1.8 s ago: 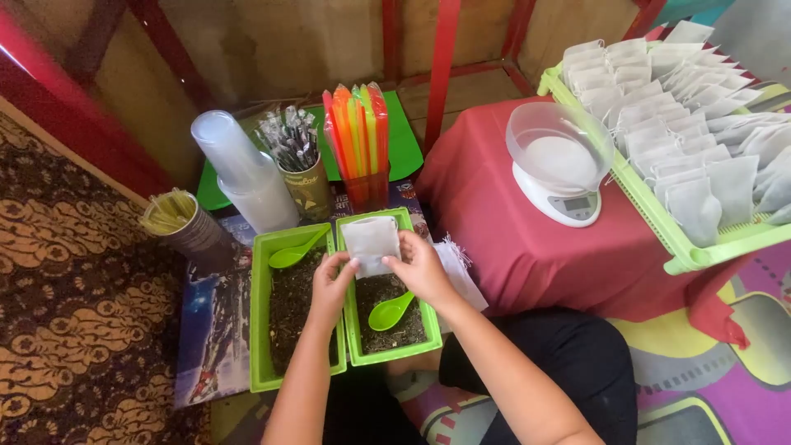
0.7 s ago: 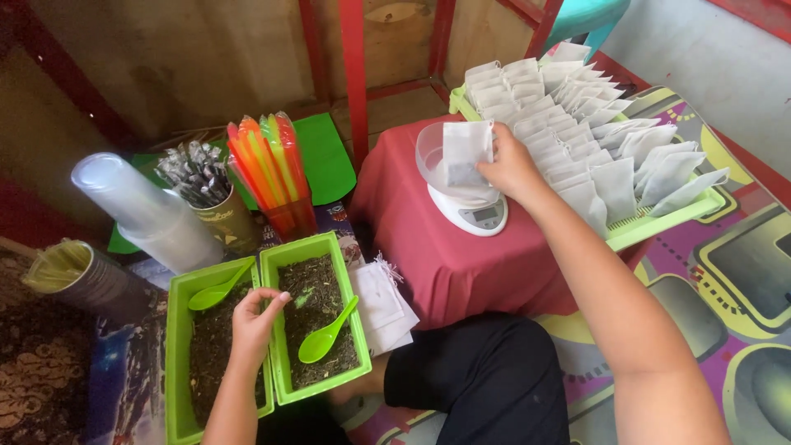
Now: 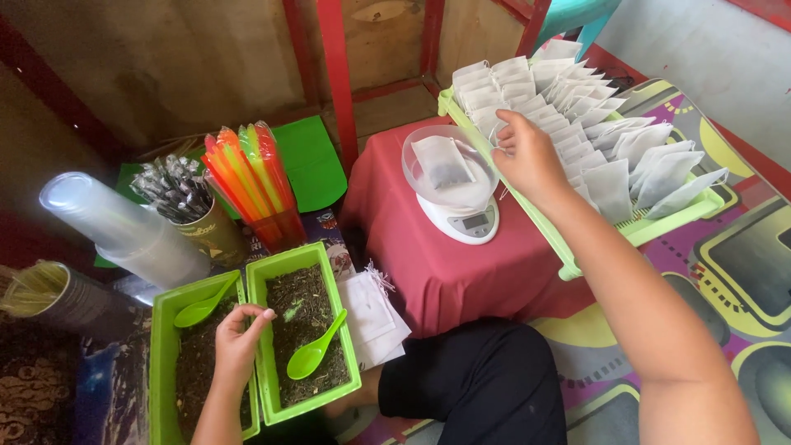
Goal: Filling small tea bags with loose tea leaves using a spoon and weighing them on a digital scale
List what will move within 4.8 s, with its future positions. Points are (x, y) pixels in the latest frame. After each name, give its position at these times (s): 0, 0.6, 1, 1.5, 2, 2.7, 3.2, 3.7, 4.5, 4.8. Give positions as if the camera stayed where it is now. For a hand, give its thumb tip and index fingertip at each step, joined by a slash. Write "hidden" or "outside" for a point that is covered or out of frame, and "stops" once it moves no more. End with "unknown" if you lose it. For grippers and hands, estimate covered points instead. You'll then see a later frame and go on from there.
white tea bag: (442, 163) (436, 163) (433, 162) (438, 160) (596, 144) (614, 194) (612, 198) (608, 206) stops
left hand: (272, 312)/(267, 319) (254, 306)/(265, 317) (256, 306)/(266, 318) (256, 303)/(263, 315) (258, 305)/(264, 316) (256, 304)/(262, 318) (255, 305)/(262, 316) (256, 305)/(264, 315) (251, 304)/(257, 315) (258, 307)/(264, 313)
right hand: (496, 151)/(498, 114) (456, 151)/(452, 140) (449, 165)/(448, 135) (444, 159)/(443, 148) (595, 136)/(615, 136) (596, 178)/(609, 186) (628, 210)/(623, 212) (635, 200)/(624, 197) (370, 334)/(363, 329) (370, 332)/(364, 328)

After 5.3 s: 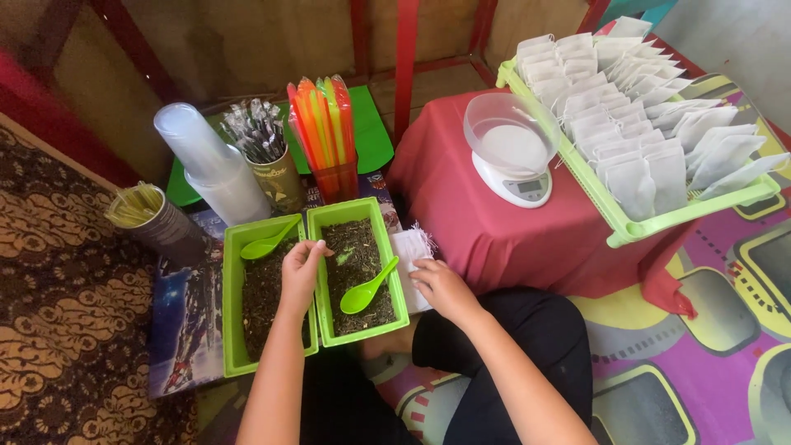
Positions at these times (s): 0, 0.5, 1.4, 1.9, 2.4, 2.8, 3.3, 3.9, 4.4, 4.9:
white tea bag: (412, 260) (413, 261) (341, 264) (336, 263) (337, 260) (338, 262) (343, 272) (339, 251) (344, 243) (348, 246)
left hand: (324, 241)/(328, 250) (333, 248)/(326, 245) (333, 249)/(335, 251) (338, 247)/(336, 249) (326, 242)/(333, 246) (316, 238)/(325, 242) (307, 227)/(324, 229) (304, 231)/(323, 232) (341, 247)/(339, 248) (341, 250)/(339, 254)
right hand: (417, 284)/(410, 279) (420, 273)/(414, 276) (341, 283)/(337, 278) (351, 265)/(351, 257) (350, 254)/(347, 252) (347, 254)/(342, 236) (353, 260)/(344, 254) (353, 236)/(351, 230) (358, 236)/(359, 233) (366, 246)/(359, 241)

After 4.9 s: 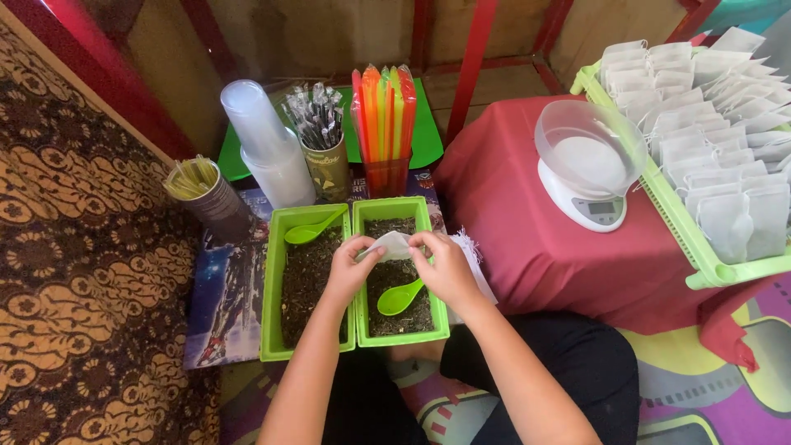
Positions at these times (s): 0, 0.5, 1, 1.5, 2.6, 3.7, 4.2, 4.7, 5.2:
white tea bag: (391, 246) (387, 246) (370, 244) (356, 242) (359, 245) (364, 246) (368, 245) (377, 249) (379, 251)
green plastic spoon: (403, 295) (403, 295) (403, 295) (401, 288) (395, 267) (401, 302) (414, 303) (427, 272) (419, 246)
left hand: (384, 250)/(381, 253) (409, 269)/(382, 222) (387, 256)/(360, 223) (375, 246)/(352, 215) (379, 249)/(355, 221) (388, 253)/(359, 219) (391, 256)/(363, 220) (388, 268)/(373, 221) (385, 272)/(378, 222)
right hand: (414, 250)/(407, 244) (400, 244)/(395, 237) (397, 256)/(382, 250) (423, 286)/(423, 277) (408, 283)/(392, 269) (411, 314)/(403, 303) (433, 301)/(419, 299) (468, 264)/(449, 263) (451, 241)/(437, 239)

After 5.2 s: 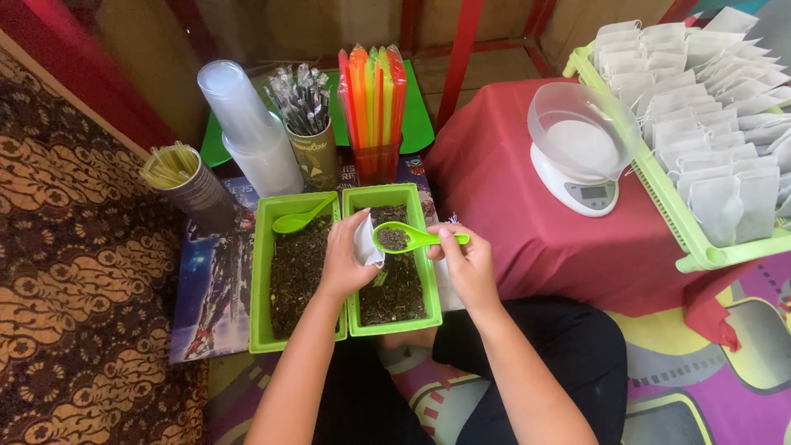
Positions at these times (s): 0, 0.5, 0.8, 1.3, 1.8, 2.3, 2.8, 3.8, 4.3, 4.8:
green plastic spoon: (409, 237) (401, 239) (385, 242) (389, 245) (389, 250) (421, 235) (414, 271) (404, 288) (413, 285) (416, 284)
right hand: (442, 231)/(427, 229) (423, 238)/(408, 232) (393, 265)/(384, 250) (400, 272)/(390, 255) (399, 278)/(391, 262) (439, 267)/(430, 252) (422, 288)/(417, 276) (426, 291)/(414, 286) (451, 283)/(433, 281) (444, 288)/(432, 281)

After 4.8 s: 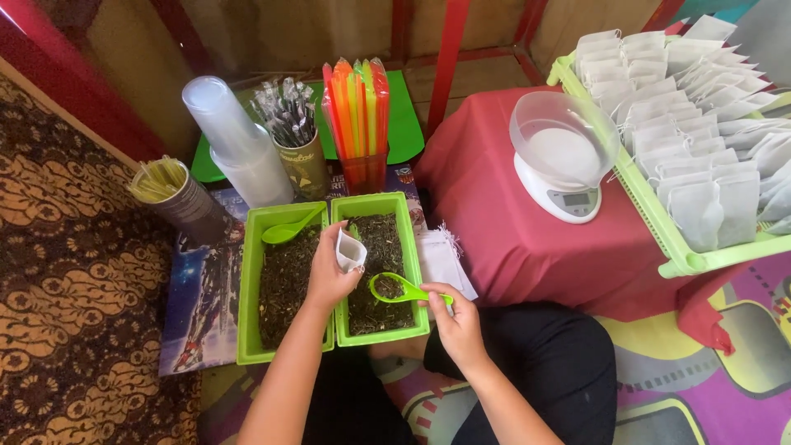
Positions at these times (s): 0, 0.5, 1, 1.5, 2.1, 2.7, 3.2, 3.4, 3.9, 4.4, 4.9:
green plastic spoon: (403, 290) (381, 250) (360, 246) (406, 257) (375, 305) (372, 307) (380, 305) (396, 288) (401, 257) (368, 247) (389, 292)
right hand: (430, 294)/(418, 287) (410, 261)/(401, 251) (377, 275)/(365, 263) (439, 272)/(429, 260) (394, 310)/(387, 304) (393, 325)/(385, 318) (408, 306)/(394, 298) (432, 290)/(419, 282) (446, 267)/(431, 254) (386, 285)/(377, 263) (411, 301)/(405, 294)

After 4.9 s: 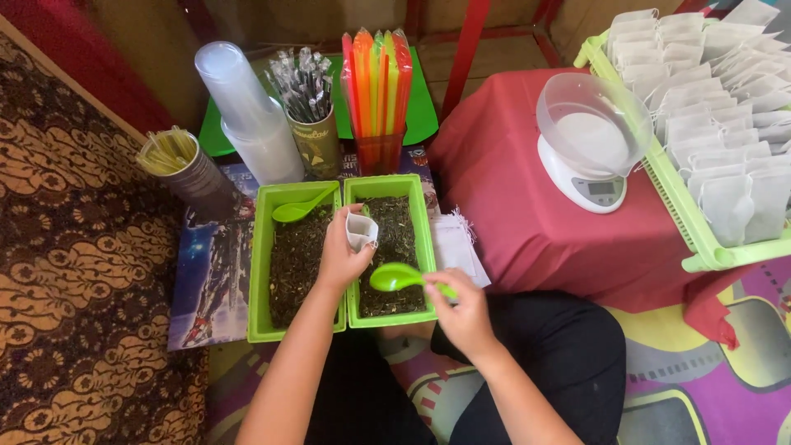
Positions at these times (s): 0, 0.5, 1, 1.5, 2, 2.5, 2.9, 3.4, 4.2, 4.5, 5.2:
green plastic spoon: (404, 277) (397, 281) (416, 275) (407, 296) (411, 291) (416, 282) (424, 265) (406, 231) (402, 226) (420, 245) (408, 261)
left hand: (369, 247)/(360, 210) (370, 247)/(360, 210) (370, 247)/(360, 211) (368, 247)/(359, 210) (368, 248)/(361, 211) (367, 248)/(359, 210) (368, 249)/(360, 211) (369, 252)/(360, 213) (369, 241)/(359, 210) (379, 243)/(343, 203) (350, 233)/(351, 206)
right hand: (427, 286)/(421, 279) (415, 301)/(408, 297) (430, 297)/(424, 291) (433, 299)/(420, 296) (436, 279)/(425, 276) (451, 269)/(438, 268) (463, 262)/(450, 259) (445, 236)/(435, 228) (433, 254)/(419, 245) (446, 267)/(437, 253) (426, 283)/(417, 273)

